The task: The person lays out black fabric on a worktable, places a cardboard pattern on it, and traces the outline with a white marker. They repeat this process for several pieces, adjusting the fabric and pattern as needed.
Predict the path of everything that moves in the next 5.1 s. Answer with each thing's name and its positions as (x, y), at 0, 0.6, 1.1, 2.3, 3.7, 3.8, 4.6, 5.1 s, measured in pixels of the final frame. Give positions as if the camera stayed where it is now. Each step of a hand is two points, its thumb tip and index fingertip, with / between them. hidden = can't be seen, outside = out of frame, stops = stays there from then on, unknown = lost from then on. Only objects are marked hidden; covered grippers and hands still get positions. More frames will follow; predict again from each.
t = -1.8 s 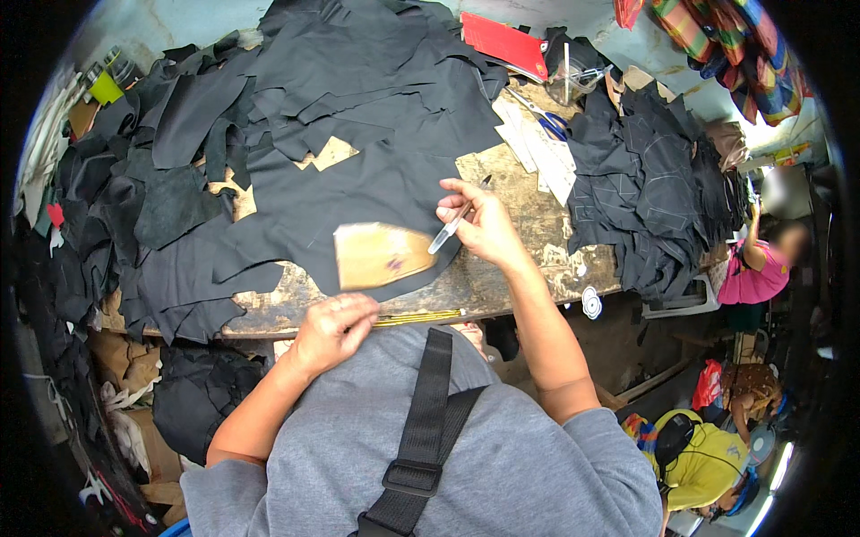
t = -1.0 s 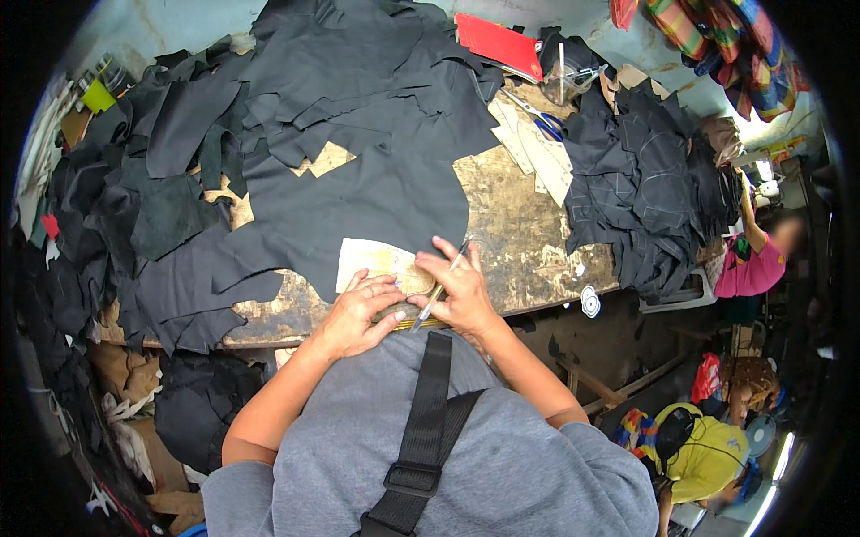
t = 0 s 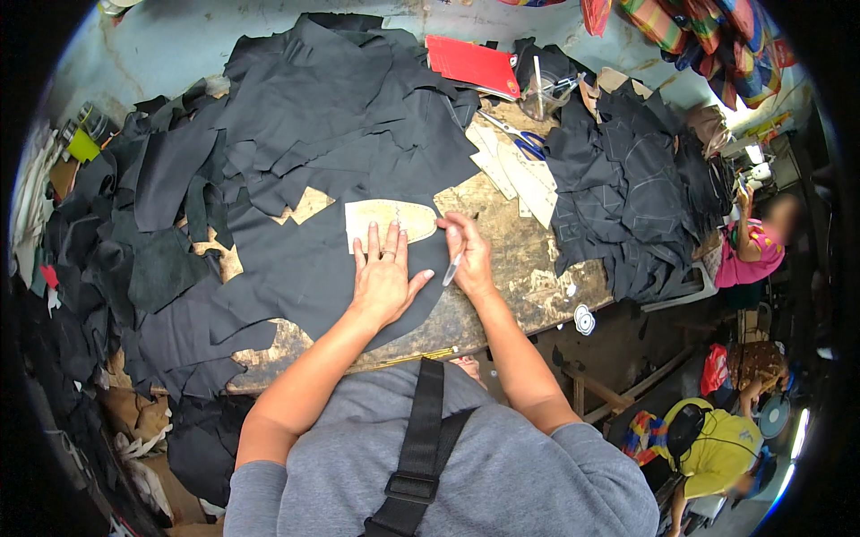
white marker pen: (456, 260) (453, 260) (414, 209) (457, 187) (463, 277) (464, 277) (493, 260) (388, 271)
short rounded cardboard pattern: (390, 223) (390, 224) (377, 217) (396, 217) (394, 272) (394, 273) (399, 275) (406, 266)
left hand: (426, 274)/(400, 231) (428, 276)/(400, 232) (435, 279)/(407, 235) (417, 240)/(404, 231) (433, 342)/(409, 294) (433, 342)/(409, 293) (448, 347)/(417, 292) (452, 353)/(425, 309)
right hand: (449, 227)/(448, 214) (451, 224)/(450, 211) (377, 226)/(377, 226) (424, 198)/(429, 197) (442, 263)/(454, 245) (442, 262)/(453, 244) (439, 254)/(435, 242) (366, 301)/(373, 295)

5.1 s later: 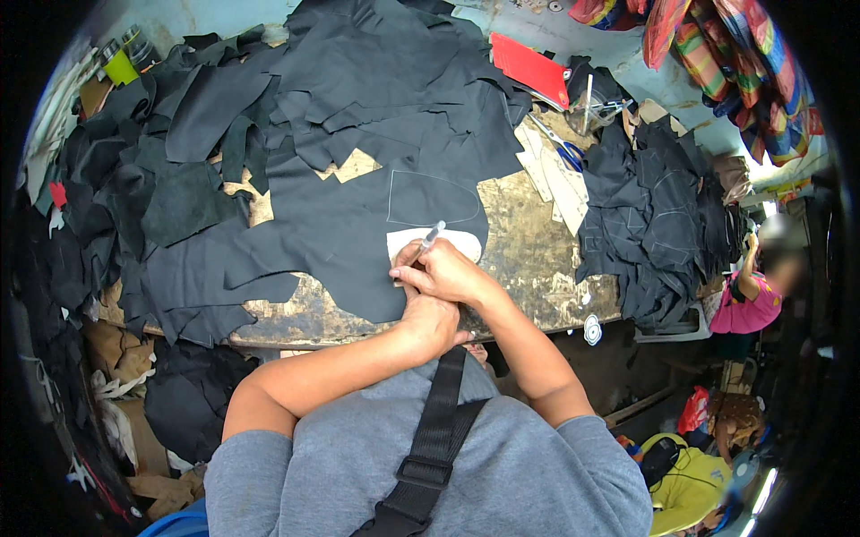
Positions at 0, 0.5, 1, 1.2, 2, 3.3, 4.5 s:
white marker pen: (423, 246) (426, 214) (489, 275) (426, 296) (458, 265) (444, 200) (522, 229)
short rounded cardboard pattern: (437, 246) (404, 257) (440, 252) (443, 252) (300, 233) (292, 223) (589, 272)
black fabric piece with two traced outlines: (363, 231) (363, 231) (363, 231) (363, 231) (363, 231) (363, 231) (384, 211)
left hand: (466, 339)/(446, 291) (458, 316)/(444, 271) (431, 265)/(446, 262) (427, 262)/(447, 260) (283, 241)/(267, 229) (272, 238)/(258, 228) (282, 214)/(276, 190)
right hand: (396, 271)/(403, 267) (401, 226)/(409, 226) (473, 263)/(480, 264) (425, 288)/(433, 288) (410, 269)/(415, 271) (404, 211)/(406, 215) (490, 181)/(499, 182)

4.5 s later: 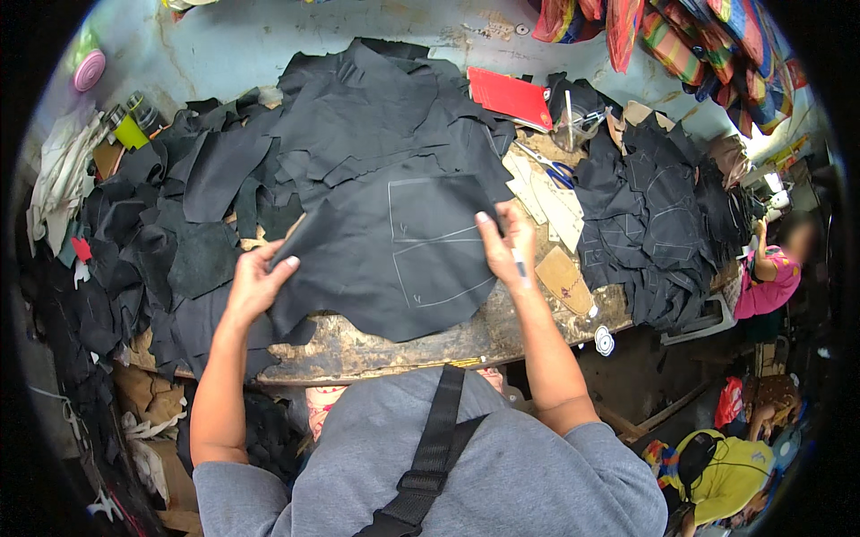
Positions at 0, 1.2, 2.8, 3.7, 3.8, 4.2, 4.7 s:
white marker pen: (516, 255) (617, 213) (516, 286) (501, 275) (501, 275) (507, 275) (562, 249)
black fabric piece with two traced outlines: (383, 255) (348, 214) (420, 280) (412, 265) stops
left hand: (296, 265)/(288, 244) (132, 218)/(130, 150) (349, 326)/(346, 265) (328, 293)/(324, 263) (330, 295)/(324, 265) (334, 298)/(327, 281) (335, 298)/(327, 278)
right hand: (479, 214)/(489, 214) (547, 132)/(530, 134) (517, 250)/(524, 249) (502, 252)/(514, 246) (503, 254)/(515, 247) (510, 255)/(522, 248) (555, 244)/(575, 225)

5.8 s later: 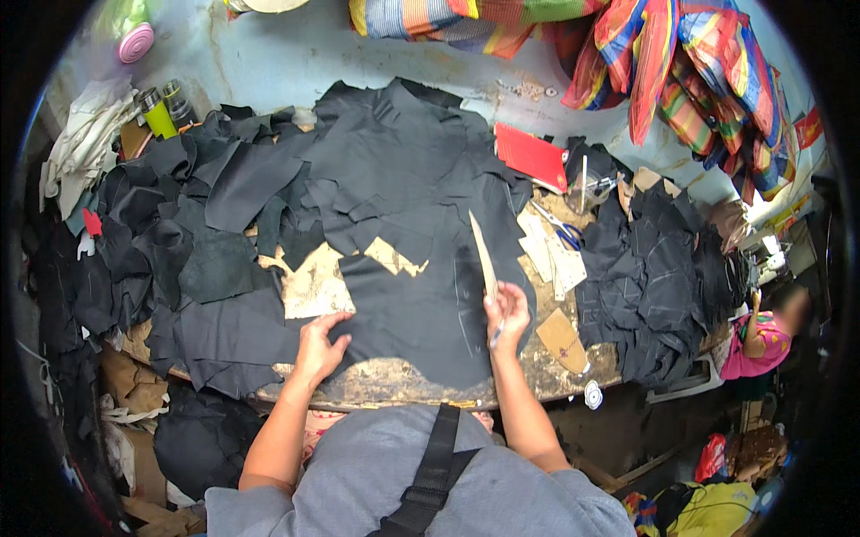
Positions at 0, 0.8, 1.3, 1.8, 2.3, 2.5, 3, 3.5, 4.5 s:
white marker pen: (499, 329) (500, 308) (501, 307) (646, 359) (569, 319) (585, 321) (637, 354) (652, 367) (621, 369)
long curved cardboard pattern: (484, 258) (488, 239) (486, 237) (683, 263) (577, 257) (597, 260) (667, 277) (675, 288) (626, 283)
black fabric piece with two traced outlines: (423, 315) (429, 296) (427, 291) stops
plain black fabric piece: hidden (390, 202) (390, 202) (390, 202) (390, 202) (391, 195) (356, 214) (271, 256) (432, 321)
left hand: (348, 338)/(349, 313) (352, 324)/(356, 308) (349, 321)/(347, 300) (334, 265)/(324, 240) (344, 206)/(326, 187) (335, 205)/(328, 194) (306, 252)/(302, 227) (214, 276)/(197, 228) (360, 320)/(363, 297)
right hand: (483, 298)/(505, 284) (487, 274)/(502, 266) (489, 276)/(503, 267) (652, 311)/(671, 309) (559, 293)/(588, 292) (580, 293)/(607, 293) (644, 312)/(649, 314) (661, 320)/(655, 305) (618, 320)/(613, 307)

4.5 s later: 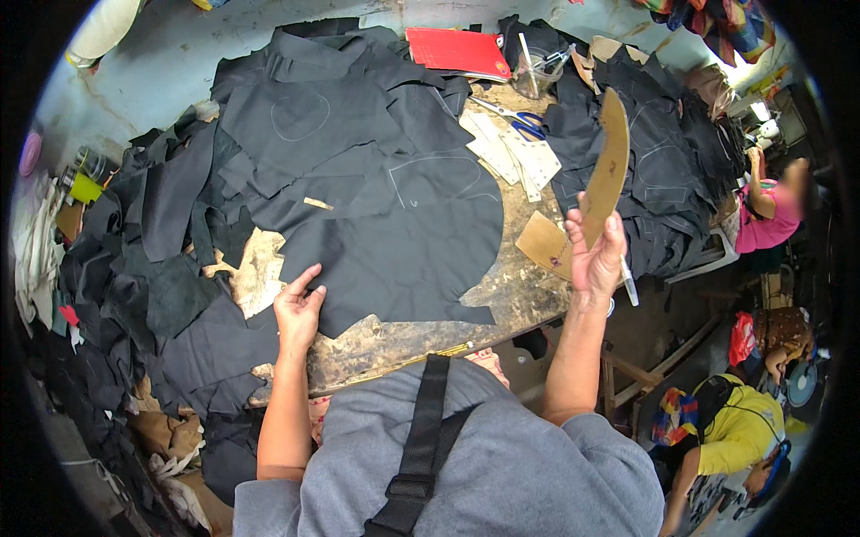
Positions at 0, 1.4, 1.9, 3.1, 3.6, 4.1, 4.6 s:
white marker pen: (626, 275) (502, 271) (501, 270) stops
long curved cardboard pattern: (609, 168) (451, 194) stops
plain black fabric piece: (396, 266) (195, 352) stops
black fabric piece with large circle mark: (304, 124) (296, 113) (219, 170) (159, 205) stops
black fabric scrap with greenish underside: hidden hidden (304, 131) (234, 151) (237, 176) (237, 176) (255, 198)
left hand: (322, 290)/(316, 266) (254, 152)/(238, 153) (168, 236)/(133, 201) (264, 174)/(247, 171) (326, 181)/(302, 150) (339, 186)/(305, 161) (200, 133)/(203, 130)
right hand: (609, 215)/(600, 199) (465, 243)/(480, 223) stops

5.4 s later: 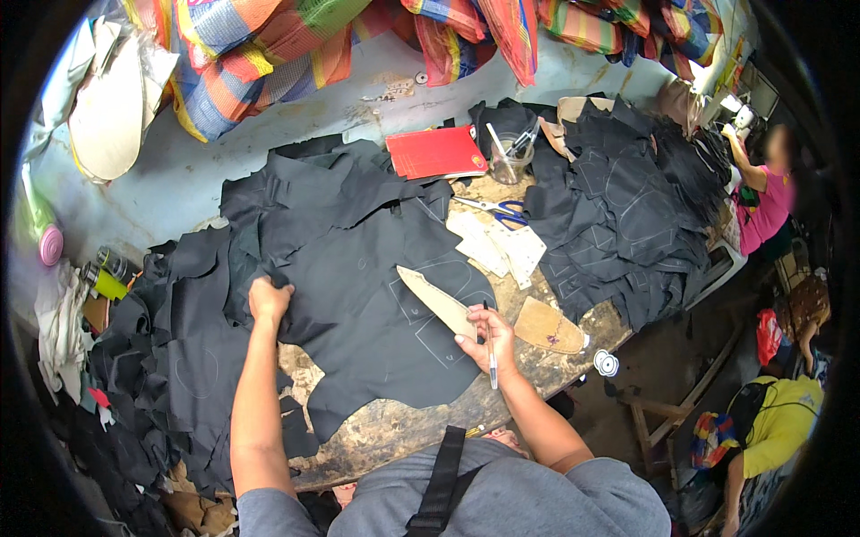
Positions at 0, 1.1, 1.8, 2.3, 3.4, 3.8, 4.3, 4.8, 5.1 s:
white marker pen: (490, 353) (454, 305) (429, 289) (435, 266) (585, 292) (575, 309) (533, 323) (495, 342) (503, 330)
long curved cardboard pattern: (438, 303) (420, 296) (415, 237) (417, 240) (516, 233) (518, 277) (456, 295) (450, 312) (452, 300)
jagged black fabric piece with small oval mark: (343, 268) (386, 364) (353, 308) (356, 371) (402, 358) (403, 371) (394, 378) stops
left hand: (290, 286)/(272, 282) (351, 386)/(329, 382) (309, 334)/(296, 334) (297, 400)/(290, 390) (340, 377)/(322, 364) (341, 396)/(322, 381) (330, 373)/(323, 373) (322, 371)/(323, 379) (322, 379)/(316, 385)
right hand: (455, 336)/(468, 318) (442, 305)/(462, 282) (420, 273)/(432, 252) (435, 258)/(454, 235) (543, 270)/(536, 245) (533, 296)/(527, 266) (492, 311)/(488, 286) (478, 323)/(484, 300) (480, 314)/(486, 294)

